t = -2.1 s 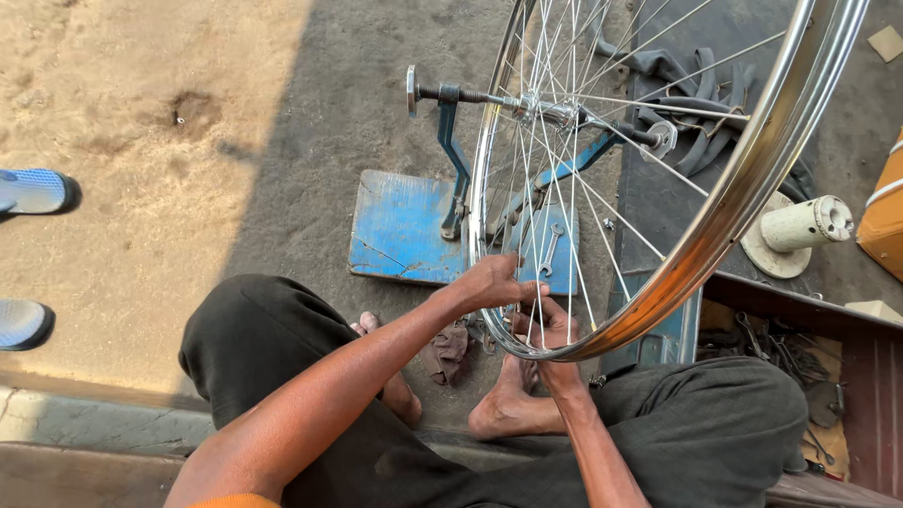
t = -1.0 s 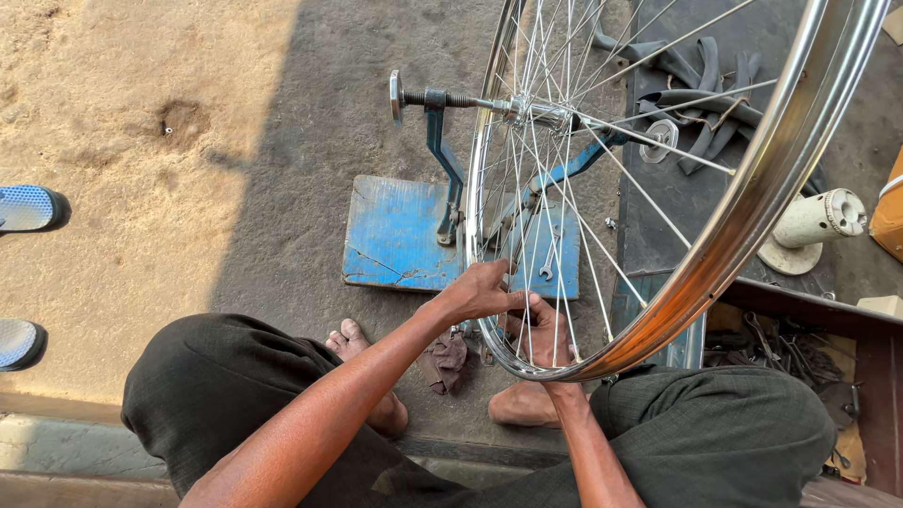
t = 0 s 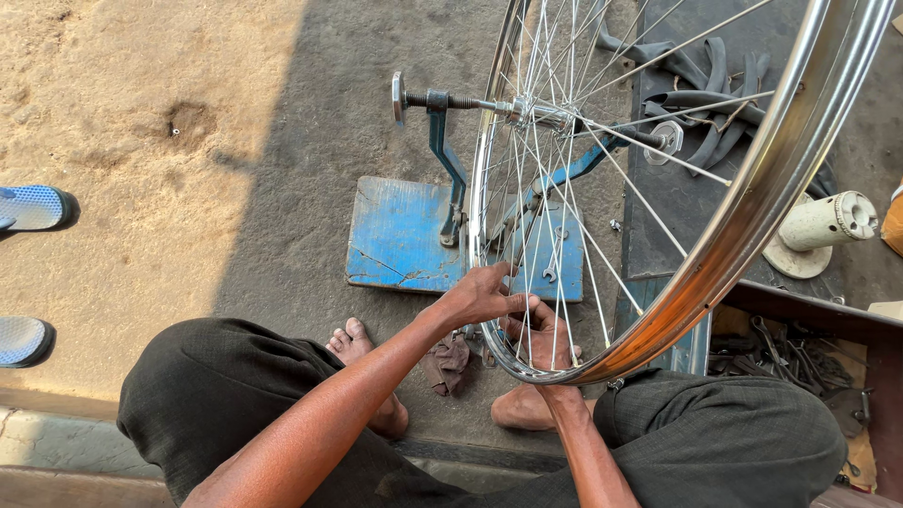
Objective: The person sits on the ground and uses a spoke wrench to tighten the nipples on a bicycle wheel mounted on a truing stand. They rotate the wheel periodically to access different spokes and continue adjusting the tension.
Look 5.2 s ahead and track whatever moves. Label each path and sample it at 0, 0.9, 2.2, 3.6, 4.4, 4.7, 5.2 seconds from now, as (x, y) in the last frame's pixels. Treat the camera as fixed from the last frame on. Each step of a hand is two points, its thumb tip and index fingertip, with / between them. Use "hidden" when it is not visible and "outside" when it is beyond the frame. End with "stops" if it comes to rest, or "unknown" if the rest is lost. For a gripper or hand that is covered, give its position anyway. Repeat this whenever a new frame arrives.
left hand: (532, 301)/(510, 275) (532, 305)/(509, 272) (455, 256)/(442, 275) (445, 286)/(462, 303) (449, 286)/(459, 302) (452, 287)/(460, 299) (466, 296)/(456, 295)
right hand: (505, 319)/(507, 307) (506, 314)/(500, 310) (690, 281)/(671, 264) (493, 403)/(500, 392) (522, 381)/(531, 354) (547, 380)/(550, 362) (541, 382)/(542, 362)

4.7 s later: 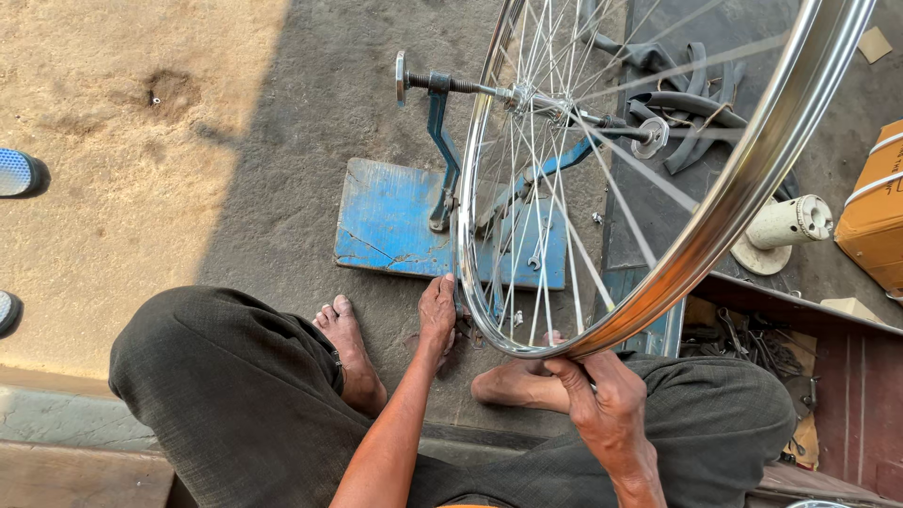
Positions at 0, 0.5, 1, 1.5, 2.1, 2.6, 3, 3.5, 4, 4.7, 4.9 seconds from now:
chrome spoked bicycle wheel: (547, 106) (551, 110) (555, 110) (559, 115) (552, 113) (549, 105) (555, 106) (551, 116) (595, 120) (561, 95) (553, 109)
left hand: (449, 275)/(456, 287) (462, 284)/(451, 283) (463, 283)/(450, 285) (454, 278)/(459, 286) (461, 278)/(461, 287) (455, 273)/(456, 282) (447, 269)/(446, 274) (449, 277)/(452, 289) (452, 276)/(457, 288) (447, 279)/(448, 298) (445, 270)/(438, 300)
right hand: (553, 362)/(556, 345) (545, 364)/(545, 346) (603, 362)/(594, 331) (569, 356)/(565, 342) (534, 350)/(558, 336) (513, 336)/(528, 317) (495, 342)/(490, 324) (499, 357)/(501, 346) (741, 314)/(702, 283) (552, 357)/(552, 345) (504, 390)/(504, 380)

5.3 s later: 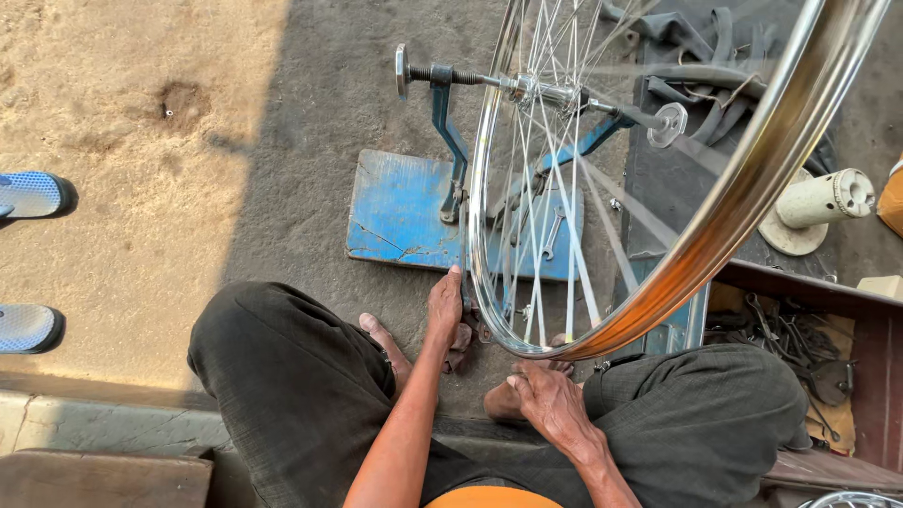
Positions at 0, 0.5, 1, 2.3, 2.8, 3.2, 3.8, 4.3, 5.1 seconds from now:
right hand: (518, 380)/(520, 369) (529, 391)/(538, 375) (678, 310)/(668, 270) (515, 396)/(519, 390) (525, 387)/(532, 372) (532, 374)/(541, 349) (552, 366)/(555, 341) (610, 350)/(607, 326) (514, 387)/(519, 366)

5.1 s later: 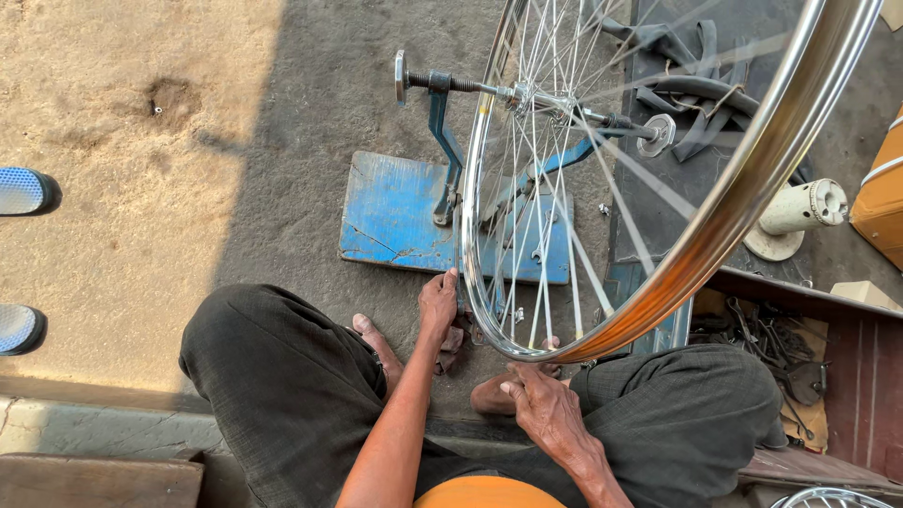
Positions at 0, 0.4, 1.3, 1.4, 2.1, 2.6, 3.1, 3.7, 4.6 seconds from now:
right hand: (508, 386)/(512, 365) (513, 377)/(521, 367) (551, 366)/(563, 328) (586, 359)/(595, 318) (511, 376)/(516, 366) (508, 356)/(521, 329) (513, 349)/(495, 335) (558, 363)/(554, 345) (514, 351)/(511, 335)

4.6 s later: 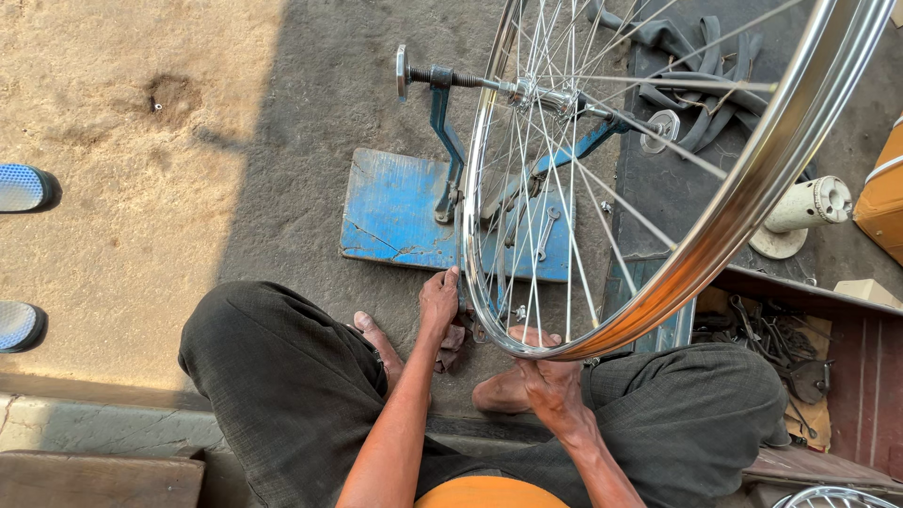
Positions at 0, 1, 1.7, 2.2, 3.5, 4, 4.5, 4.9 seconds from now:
small round metal spoke wrench: hidden hidden hidden (544, 383) (520, 288) (520, 280) (507, 296) (507, 301)
left hand: (455, 267)/(453, 273) (455, 267)/(454, 275) (445, 254)/(442, 265) (509, 255)/(491, 231) (526, 260)/(502, 237) (523, 257)/(504, 238) (521, 260)/(505, 238) (515, 255)/(492, 255)
right hand: (515, 350)/(512, 335) (588, 353)/(585, 338) (532, 361)/(531, 344) (550, 362)/(540, 363) (531, 289)/(532, 272) (533, 280)/(534, 265) (519, 291)/(516, 278) (513, 299)/(513, 288)

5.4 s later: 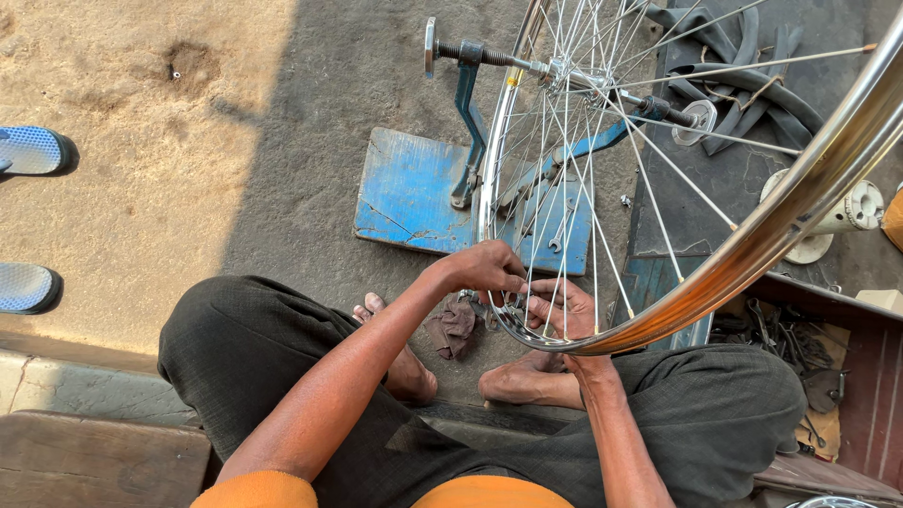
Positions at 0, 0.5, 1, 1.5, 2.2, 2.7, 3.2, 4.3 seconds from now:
small round metal spoke wrench: (511, 305) (513, 301) (514, 315) (522, 312) (510, 302) (515, 302) (536, 307) (512, 297)
left hand: (523, 285)/(522, 286) (525, 285)/(519, 278) (527, 294)/(516, 287) (524, 315)/(531, 301) (523, 239)/(502, 226) (536, 266)/(515, 232) (550, 273)/(526, 251) (554, 272)/(531, 254)
right hand: (530, 299)/(527, 286) (533, 297)/(522, 293) (529, 295)/(517, 293) (534, 321)/(529, 293) (506, 295)/(517, 278) (513, 298)/(516, 283) (551, 304)/(549, 293) (523, 298)/(521, 282)

